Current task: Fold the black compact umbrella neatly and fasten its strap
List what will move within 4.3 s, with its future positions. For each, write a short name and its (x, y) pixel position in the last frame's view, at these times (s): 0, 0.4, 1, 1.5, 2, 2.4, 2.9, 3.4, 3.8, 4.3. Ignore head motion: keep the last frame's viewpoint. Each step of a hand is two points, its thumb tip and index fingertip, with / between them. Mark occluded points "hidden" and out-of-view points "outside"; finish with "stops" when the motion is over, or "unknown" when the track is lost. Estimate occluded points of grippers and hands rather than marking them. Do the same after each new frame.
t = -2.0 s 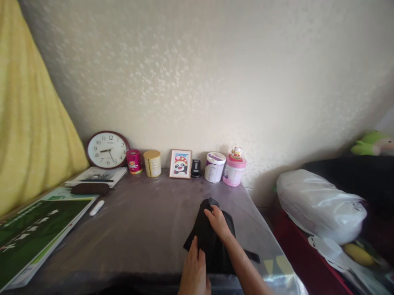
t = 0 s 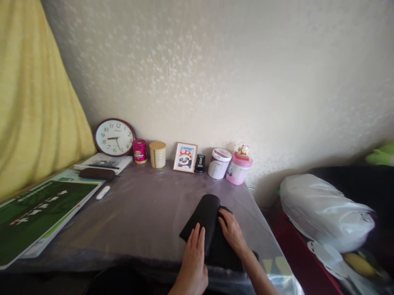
black compact umbrella: (211, 233) (211, 231) (210, 230) (211, 229) (206, 227) (205, 229) (206, 230) (206, 229) stops
left hand: (197, 268)/(203, 228) (197, 263)/(202, 227) (195, 262)/(198, 224) (197, 264)/(201, 227) (199, 267)/(203, 230) (197, 257)/(198, 233) (206, 251)/(205, 227) (195, 269)/(202, 229) (191, 267)/(200, 229) (189, 264)/(197, 228)
right hand: (224, 215)/(220, 210) (231, 220)/(228, 211) (236, 214)/(232, 218) (230, 210)/(228, 218) (211, 196)/(209, 197) (205, 199)/(205, 197) (198, 210)/(193, 211) (205, 201)/(200, 198) (206, 207)/(200, 204) (209, 196)/(206, 193)

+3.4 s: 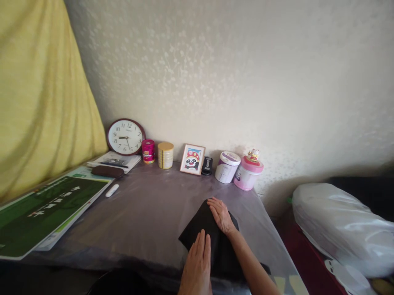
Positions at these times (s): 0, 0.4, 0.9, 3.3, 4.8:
black compact umbrella: (212, 237) (211, 234) (210, 234) (224, 239) (226, 242)
left hand: (200, 280)/(207, 236) (196, 277)/(206, 237) (194, 274)/(203, 235) (202, 273)/(199, 234) (205, 280)/(204, 238)
right hand: (211, 206)/(206, 203) (213, 214)/(207, 210) (216, 201)/(212, 197) (238, 260)/(230, 259) (239, 221)/(238, 225)

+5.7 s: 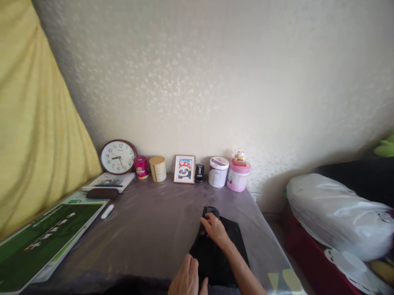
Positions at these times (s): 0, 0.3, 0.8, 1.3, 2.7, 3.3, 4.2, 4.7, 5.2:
left hand: (200, 280)/(199, 262) (204, 287)/(208, 244) (201, 273)/(209, 247) (201, 289)/(206, 244) (203, 294)/(207, 255) (201, 273)/(195, 234) (204, 289)/(204, 248) (205, 284)/(202, 245) (205, 286)/(202, 245)
right hand: (202, 218)/(201, 218) (200, 225)/(195, 229) (204, 221)/(199, 227) (231, 210)/(228, 209) (207, 219)/(208, 216) (202, 222)/(201, 229) (201, 225)/(198, 231) (233, 214)/(230, 213) (232, 232)/(233, 231)

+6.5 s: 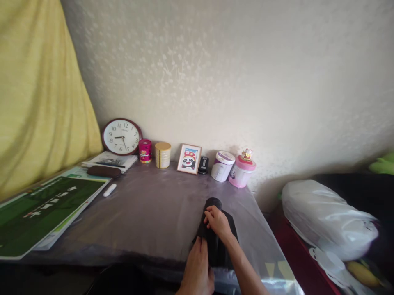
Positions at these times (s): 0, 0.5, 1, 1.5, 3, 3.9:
left hand: (204, 272)/(204, 237) (214, 257)/(212, 253) (210, 264)/(210, 234) (210, 266)/(207, 233) (204, 273)/(205, 233) (206, 266)/(211, 230)
right hand: (207, 212)/(205, 212) (207, 214)/(205, 218) (207, 220)/(202, 222) (207, 207)/(203, 213) (218, 214)/(218, 211) (203, 217)/(201, 216)

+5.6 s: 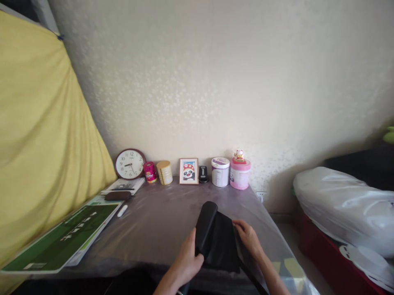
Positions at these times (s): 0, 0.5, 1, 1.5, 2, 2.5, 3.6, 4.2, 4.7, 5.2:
black compact umbrella: (211, 238) (213, 230) (212, 234) (220, 240) (217, 239) (216, 243) (218, 235) (217, 236) (216, 228) (216, 235)
left hand: (199, 257)/(198, 229) (193, 240)/(194, 238) (202, 256)/(203, 238) (204, 272)/(198, 240) (205, 274)/(199, 238) (204, 275)/(199, 240) (210, 267)/(204, 234) (213, 269)/(204, 236) (207, 255)/(203, 233) (210, 278)/(202, 236)

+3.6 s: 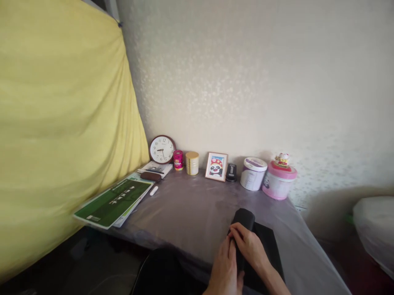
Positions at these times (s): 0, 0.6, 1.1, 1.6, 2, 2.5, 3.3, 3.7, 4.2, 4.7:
black compact umbrella: (251, 247) (247, 247) (247, 238) (247, 245) (246, 250) stops
left hand: (239, 279)/(234, 240) (240, 280)/(231, 240) (235, 263)/(231, 238) (238, 290)/(230, 241) (231, 292)/(229, 242) (228, 286)/(226, 242) (229, 286)/(226, 244) (228, 284)/(223, 244) (228, 283)/(223, 244) (233, 282)/(227, 243)
right hand: (233, 229)/(229, 233) (237, 213)/(233, 218) unknown

